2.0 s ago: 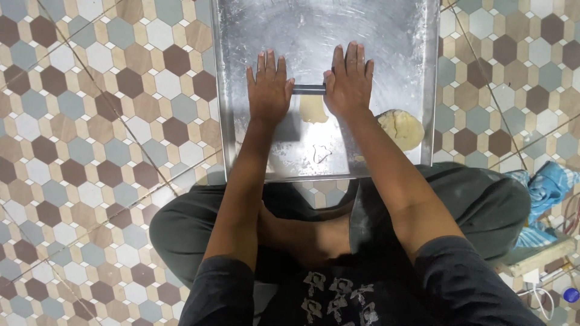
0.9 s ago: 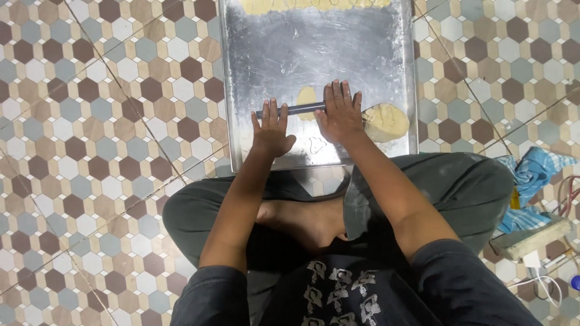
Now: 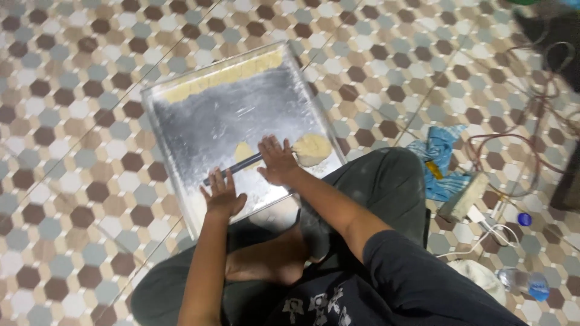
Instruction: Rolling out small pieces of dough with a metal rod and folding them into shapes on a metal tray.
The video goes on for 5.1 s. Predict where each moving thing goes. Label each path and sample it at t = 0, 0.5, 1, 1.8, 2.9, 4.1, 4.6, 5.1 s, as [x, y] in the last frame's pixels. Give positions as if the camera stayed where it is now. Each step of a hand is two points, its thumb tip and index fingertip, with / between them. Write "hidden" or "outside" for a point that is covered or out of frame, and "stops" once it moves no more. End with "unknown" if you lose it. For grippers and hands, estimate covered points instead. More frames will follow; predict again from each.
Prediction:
left hand: [243, 195]/[226, 173] [242, 188]/[227, 172] [241, 190]/[223, 170] [240, 189]/[224, 170] [235, 164]/[225, 153] [253, 183]/[230, 165] [253, 187]/[232, 170] [236, 165]/[227, 155]
right hand: [258, 167]/[260, 145] [254, 167]/[256, 145] [259, 169]/[261, 143] [260, 169]/[262, 146] [244, 146]/[248, 128] [244, 157]/[251, 137] [247, 164]/[251, 141] [248, 149]/[250, 132]

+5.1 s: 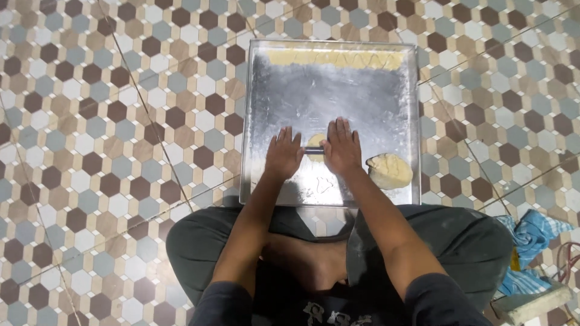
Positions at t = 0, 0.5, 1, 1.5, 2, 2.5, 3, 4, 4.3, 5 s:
grey rolling rod: [314, 150] [313, 139] [313, 140] [312, 153] [308, 151] [309, 149] stops
left hand: [304, 149]/[299, 135] [302, 119]/[297, 105] [301, 126]/[296, 110] [304, 156]/[299, 136] [308, 170]/[295, 142] [310, 168]/[296, 139] [311, 166]/[297, 137] stops
right hand: [325, 140]/[333, 124] [324, 112]/[334, 99] [324, 116]/[336, 103] [324, 143]/[336, 126] [320, 155]/[330, 134] [320, 154]/[331, 134] unknown

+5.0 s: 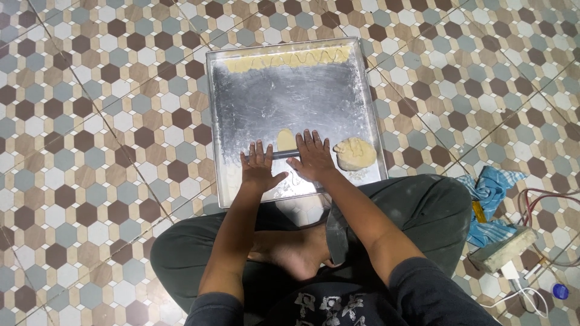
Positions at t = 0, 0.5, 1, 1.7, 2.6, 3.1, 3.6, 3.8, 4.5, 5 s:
grey rolling rod: [283, 154] [282, 153] [282, 154] [282, 155] [286, 152] [283, 134] [284, 138] [287, 141] [289, 152] [290, 156]
left hand: [286, 174]/[269, 147] [286, 173]/[268, 146] [286, 174]/[268, 147] [286, 173]/[269, 147] [275, 149]/[267, 135] [268, 118]/[257, 103] [270, 126]/[260, 111] [275, 138]/[264, 123] [276, 167]/[269, 147] [272, 163]/[270, 157]
right hand: [289, 157]/[299, 136] [288, 156]/[298, 135] [287, 158]/[298, 136] [286, 158]/[298, 137] [294, 137]/[301, 121] [291, 104]/[300, 89] [297, 118]/[308, 101] [300, 125]/[309, 109] [300, 153]/[313, 135] [317, 181]/[316, 177]

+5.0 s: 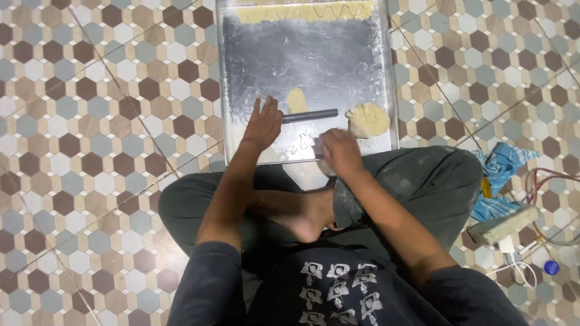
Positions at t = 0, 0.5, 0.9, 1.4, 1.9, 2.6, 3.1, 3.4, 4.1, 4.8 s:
grey rolling rod: [295, 117] [214, 79] [198, 74] [194, 74] [195, 72] [199, 71] [203, 72] [204, 72] [207, 72] [209, 72]
small metal cookie cutter: [307, 141] [309, 144] [305, 115] stops
left hand: [277, 123]/[275, 116] [221, 125]/[219, 121] [217, 118]/[219, 116] [212, 115]/[218, 115] [213, 114]/[220, 115] [215, 112]/[223, 110] [219, 113]/[226, 109] stops
right hand: [322, 145]/[321, 141] [312, 153]/[310, 149] [308, 120]/[308, 119] [305, 123]/[313, 108] [297, 122]/[307, 109] [300, 122]/[305, 105] [300, 123]/[306, 102] [302, 122]/[306, 104] [305, 125]/[310, 100] [301, 121]/[305, 106]

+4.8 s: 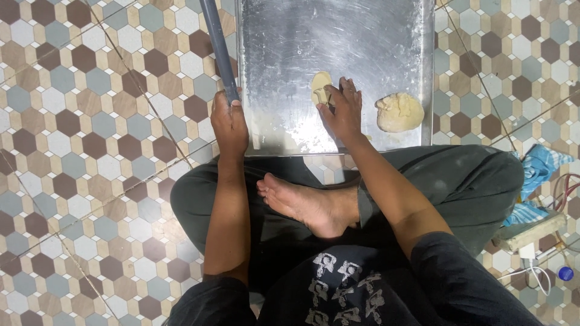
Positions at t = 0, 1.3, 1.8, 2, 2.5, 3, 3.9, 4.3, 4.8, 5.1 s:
grey rolling rod: [220, 48] [237, 50] [301, 77] [314, 98] [314, 86] [310, 64] [299, 50] [304, 53] [315, 98] [314, 100]
left hand: [237, 101]/[240, 95] [244, 102]/[245, 96] [280, 108]/[275, 102] [297, 108]/[297, 99] [296, 94]/[291, 88] [284, 80]/[279, 69] [277, 84]/[271, 77] [282, 83]/[273, 80] [298, 110]/[293, 99] [298, 112]/[291, 102]
right hand: [320, 105]/[325, 87] [320, 106]/[323, 86] [360, 72]/[367, 50] [338, 74]/[340, 55] [333, 76]/[334, 65] [339, 66]/[339, 60] [323, 88]/[327, 95] [336, 85]/[335, 84] [334, 80]/[333, 66] [334, 81]/[334, 66]

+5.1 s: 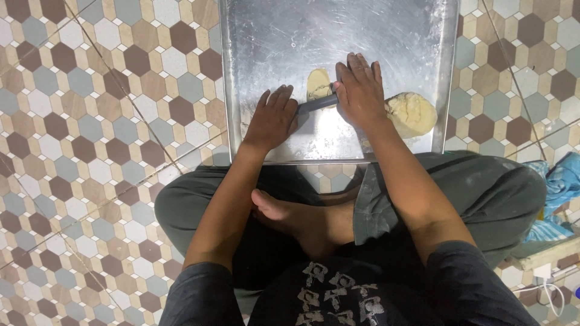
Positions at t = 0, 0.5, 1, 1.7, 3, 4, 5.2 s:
grey rolling rod: [316, 104] [313, 96] [311, 94] [312, 98] [311, 91] [313, 100] [314, 101]
left hand: [298, 117]/[291, 105] [295, 91]/[287, 66] [291, 87]/[285, 61] [293, 91]/[285, 68] [287, 77]/[276, 54] [293, 94]/[277, 71] [294, 95]/[282, 72]
right hand: [338, 84]/[340, 65] [330, 71]/[337, 42] [332, 66]/[340, 35] [336, 75]/[348, 48] [331, 57]/[352, 25] [338, 74]/[355, 42] [341, 77]/[357, 45]

